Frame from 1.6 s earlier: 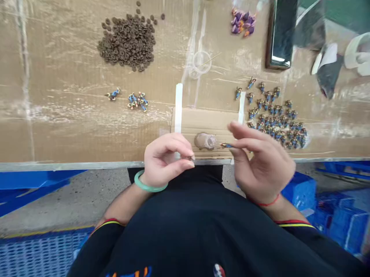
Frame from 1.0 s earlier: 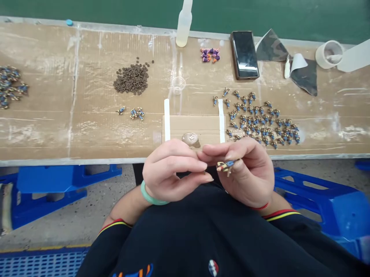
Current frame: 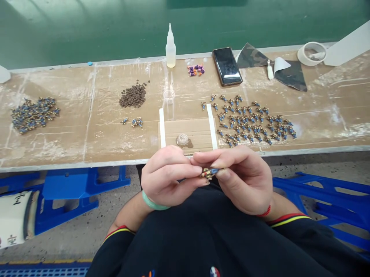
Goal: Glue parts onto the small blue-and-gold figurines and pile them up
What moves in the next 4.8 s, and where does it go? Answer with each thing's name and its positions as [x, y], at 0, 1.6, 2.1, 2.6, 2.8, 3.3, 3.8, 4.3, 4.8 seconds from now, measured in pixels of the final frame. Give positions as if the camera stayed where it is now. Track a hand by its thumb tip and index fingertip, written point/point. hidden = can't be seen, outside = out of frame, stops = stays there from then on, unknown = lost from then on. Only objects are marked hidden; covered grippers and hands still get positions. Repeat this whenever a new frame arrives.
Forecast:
blue-and-gold figurine: [210, 172] [226, 191] [244, 174] [237, 174] [250, 181] [234, 175] [234, 171] [236, 174] [237, 176]
small brown ring part: [202, 175] [217, 187] hidden hidden hidden hidden hidden hidden hidden
left hand: [210, 180]/[200, 174] [235, 203]/[219, 192] [233, 208]/[224, 149] [249, 185]/[250, 171] [239, 181]/[249, 170] [239, 174]/[236, 171] [232, 171]/[240, 167] [233, 176]/[239, 167] [239, 182]/[248, 174]
right hand: [217, 172]/[220, 168] [216, 192]/[229, 210] unknown

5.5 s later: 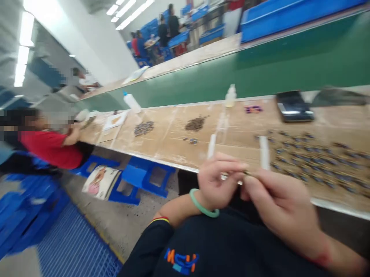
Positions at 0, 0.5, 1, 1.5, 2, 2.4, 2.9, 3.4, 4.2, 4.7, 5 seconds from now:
blue-and-gold figurine: [245, 174] [252, 173] [261, 176] [272, 169] [285, 157] [294, 138] [354, 136] outside outside stops
pile of blue-and-gold figurines: [318, 162] [318, 162] [318, 162] [318, 162] [318, 162] [318, 162] [318, 162] [318, 162] [336, 167] [352, 162] outside
left hand: [249, 178]/[252, 172] [259, 171]/[261, 168] [266, 172]/[272, 170] [274, 175]/[276, 159] [290, 158]/[292, 150] [297, 136]/[299, 131] [269, 116]/[268, 114] [206, 123]/[203, 124] [197, 132]/[194, 133] [200, 131]/[196, 132] [200, 131]/[195, 132]
right hand: [244, 177]/[250, 201] [261, 175]/[281, 207] [267, 176]/[293, 208] [292, 169]/[284, 202] [305, 150]/[300, 183] [326, 126]/[307, 155] [363, 126]/[359, 149] outside [285, 136]/[285, 138] [266, 154]/[263, 143] [307, 152]/[302, 140]

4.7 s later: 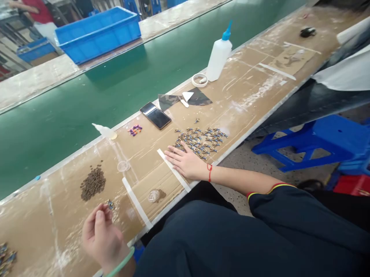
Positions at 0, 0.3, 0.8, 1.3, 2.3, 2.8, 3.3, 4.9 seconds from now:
pile of blue-and-gold figurines: [199, 143] [207, 136] [209, 132] [204, 132] stops
left hand: [102, 210]/[99, 212] [102, 209]/[99, 211] [103, 207]/[100, 211] [96, 215]/[93, 217] [71, 252]/[65, 263] unknown
right hand: [172, 167]/[164, 159] [185, 147]/[178, 140] [174, 139]/[170, 131] [201, 151]/[216, 123] [196, 155]/[196, 160] [208, 187]/[208, 185] [199, 194]/[199, 190] unknown

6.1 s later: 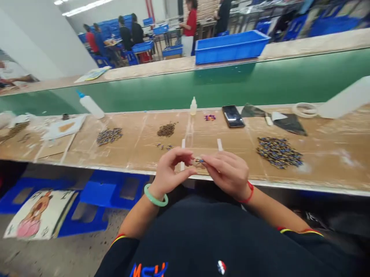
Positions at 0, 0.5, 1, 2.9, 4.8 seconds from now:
blue-and-gold figurine: [199, 161] [205, 162] [227, 156] hidden hidden
left hand: [199, 169]/[192, 155] [208, 168]/[203, 164] [166, 142]/[166, 143] unknown
right hand: [206, 164]/[199, 162] [212, 163]/[206, 161] [229, 156]/[227, 157] unknown

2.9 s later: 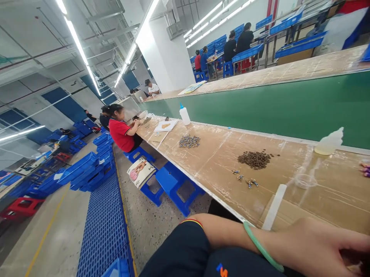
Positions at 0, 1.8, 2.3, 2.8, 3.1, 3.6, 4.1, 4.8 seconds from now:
blue-and-gold figurine: hidden hidden hidden outside [364, 230] [347, 231] [365, 265] [328, 247]
small brown ring part: hidden hidden hidden hidden [286, 207] [289, 209] [276, 218] [278, 221]

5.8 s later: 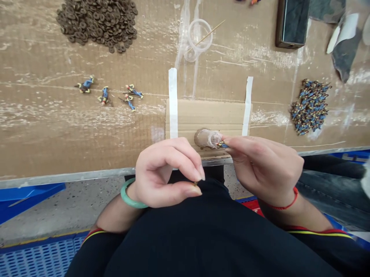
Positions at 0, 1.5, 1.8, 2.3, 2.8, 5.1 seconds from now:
small brown ring part: [195, 184] [294, 253] [321, 276] hidden outside hidden
left hand: [212, 195]/[196, 188] [325, 276]/[288, 254] outside/[315, 274] unknown

